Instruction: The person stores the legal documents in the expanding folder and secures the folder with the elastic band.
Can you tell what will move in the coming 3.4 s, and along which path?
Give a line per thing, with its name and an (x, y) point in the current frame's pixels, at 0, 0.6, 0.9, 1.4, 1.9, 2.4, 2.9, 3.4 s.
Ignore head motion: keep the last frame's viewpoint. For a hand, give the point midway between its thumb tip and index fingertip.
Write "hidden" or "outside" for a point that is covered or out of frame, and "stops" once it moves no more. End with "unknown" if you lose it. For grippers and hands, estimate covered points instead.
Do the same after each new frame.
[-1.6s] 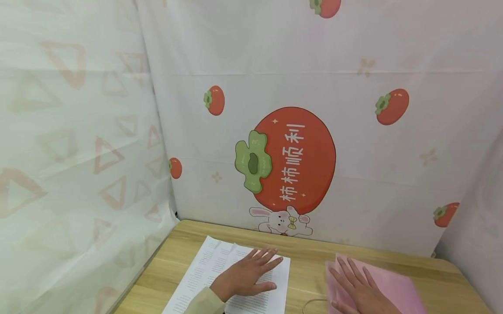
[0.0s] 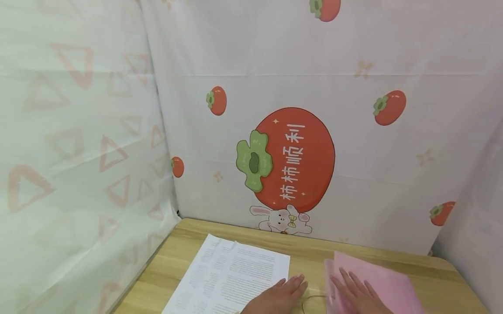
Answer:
left hand: (308, 306) outside outside outside stops
right hand: (332, 300) (329, 307) (328, 304) (328, 307) (325, 310) outside outside outside

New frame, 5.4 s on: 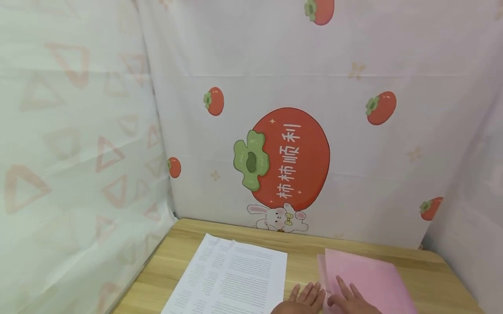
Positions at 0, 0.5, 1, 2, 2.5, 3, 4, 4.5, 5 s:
pink expanding folder: (364, 285) (364, 284) (363, 280) (362, 281) (361, 280) (361, 276) stops
left hand: (329, 311) (329, 311) (330, 311) (329, 310) (328, 310) (332, 307) (294, 292) (250, 285) (230, 282)
right hand: outside (334, 302) (338, 296) (355, 282) (367, 280) (370, 276) (368, 280) stops

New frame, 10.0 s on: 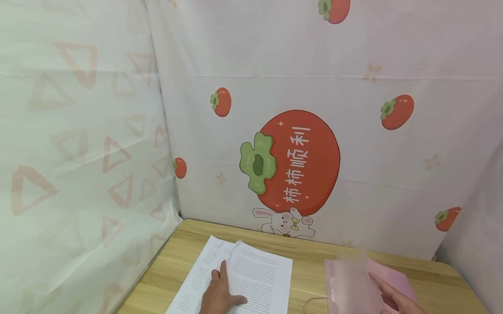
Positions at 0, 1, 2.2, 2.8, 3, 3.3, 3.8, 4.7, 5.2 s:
stapled white printed document: (257, 283) (255, 282) (259, 283) (266, 283) (269, 282) (278, 282) (292, 286) (306, 290) (309, 287)
left hand: (234, 282) (227, 283) (234, 297) (238, 299) (241, 297) (250, 298) (263, 302) (276, 303) (280, 295)

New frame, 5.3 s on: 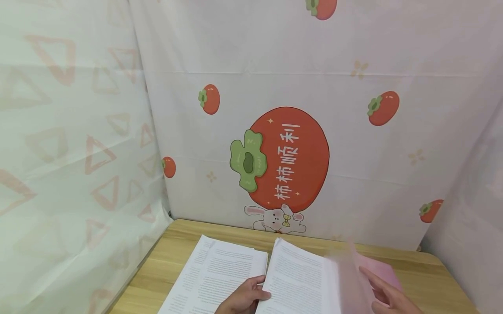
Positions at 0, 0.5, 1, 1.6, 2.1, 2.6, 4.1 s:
stapled white printed document: (303, 283) (309, 282) (314, 282) (320, 282) (326, 283) (331, 284) (339, 285)
left hand: (275, 291) (279, 289) (285, 291) (293, 293) (302, 295) (308, 298) (319, 303)
right hand: (368, 287) (369, 289) (368, 287) (362, 286) (357, 284) (354, 284) unknown

